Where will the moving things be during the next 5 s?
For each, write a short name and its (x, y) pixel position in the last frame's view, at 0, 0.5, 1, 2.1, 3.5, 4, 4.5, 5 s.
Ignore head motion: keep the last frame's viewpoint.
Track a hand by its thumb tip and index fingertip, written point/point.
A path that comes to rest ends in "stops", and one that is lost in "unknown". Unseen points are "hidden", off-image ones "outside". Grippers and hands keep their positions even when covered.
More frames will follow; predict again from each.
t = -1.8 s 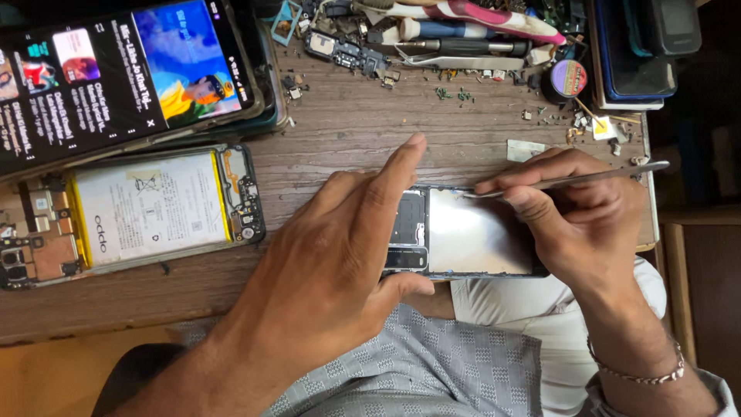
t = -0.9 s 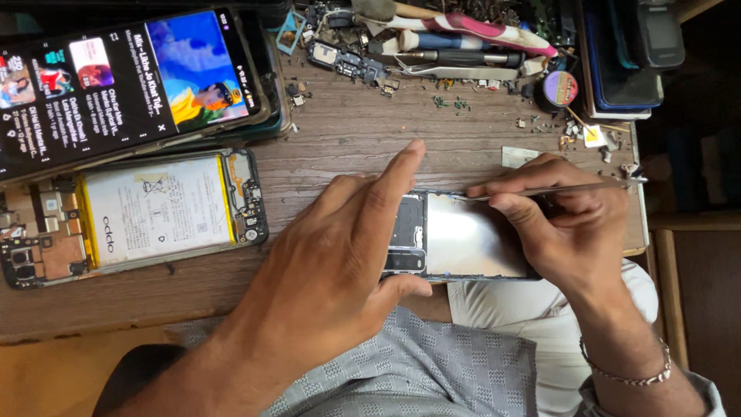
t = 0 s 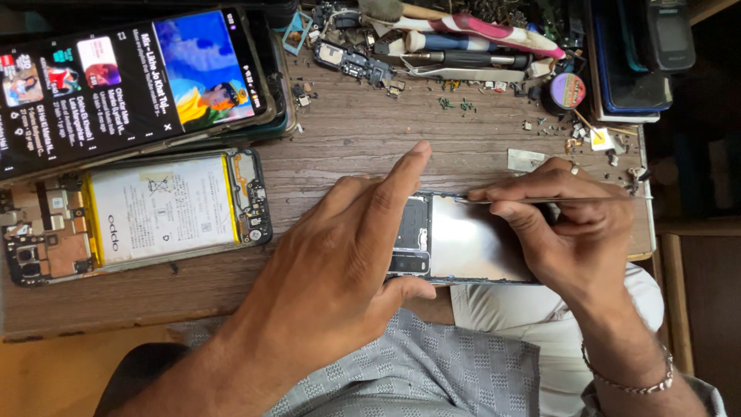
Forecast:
thin metal scraping tool: (558, 200) (563, 200) (554, 200) (561, 183) (560, 188) (554, 199) (556, 190) (557, 189)

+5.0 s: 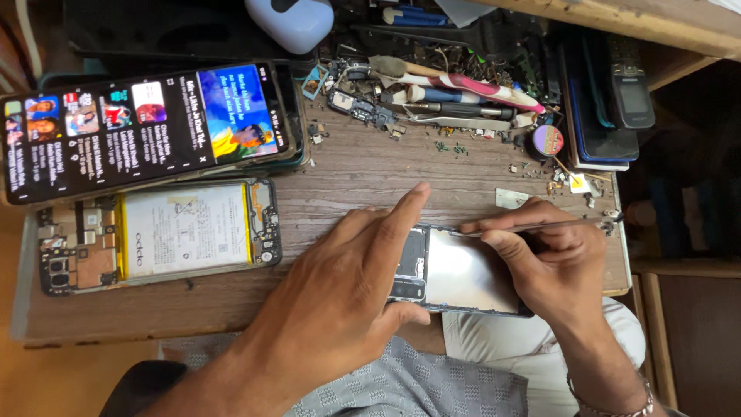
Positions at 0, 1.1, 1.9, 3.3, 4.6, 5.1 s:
thin metal scraping tool: (540, 226) (540, 229) (525, 216) (515, 210) (617, 336) (617, 370)
opened phone with silver plate: (453, 270) (450, 269) (450, 273) (465, 272) (489, 284) (470, 267)
left hand: (425, 320)/(416, 183) (424, 319)/(418, 185) (424, 322)/(418, 184) (462, 224)/(453, 212) (525, 224)/(509, 209) (440, 241)/(436, 193)
right hand: (487, 233)/(486, 225) (484, 231)/(489, 223) (476, 223)/(474, 214) (492, 218)/(489, 206) (554, 279)/(576, 256) (534, 330)/(576, 310)

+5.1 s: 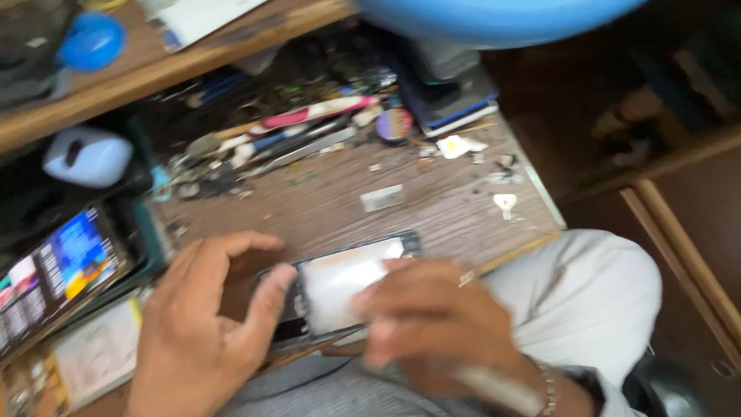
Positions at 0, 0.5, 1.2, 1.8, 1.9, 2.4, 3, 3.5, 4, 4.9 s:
thin metal scraping tool: (446, 361) (402, 229) (404, 226) (408, 219) (410, 216) (402, 220) (389, 223) (379, 215) (383, 210) (385, 205)
opened phone with silver plate: (342, 287) (324, 296) (301, 297) (281, 297) (280, 297) (276, 297) (301, 296) (307, 299) (303, 299) (295, 299)
left hand: (297, 278)/(272, 238) (309, 356)/(225, 243) (303, 364)/(220, 253) (294, 361)/(201, 257) (293, 360)/(202, 258) (289, 358)/(207, 256) (302, 356)/(225, 254) stops
right hand: (359, 346)/(371, 318) (362, 250)/(362, 236) (368, 251)/(373, 243) (369, 239)/(379, 233) (371, 238)/(381, 233) (365, 241)/(373, 235) (352, 249)/(361, 243) (351, 237)/(360, 230) (354, 230)/(364, 224) (358, 223)/(368, 216)

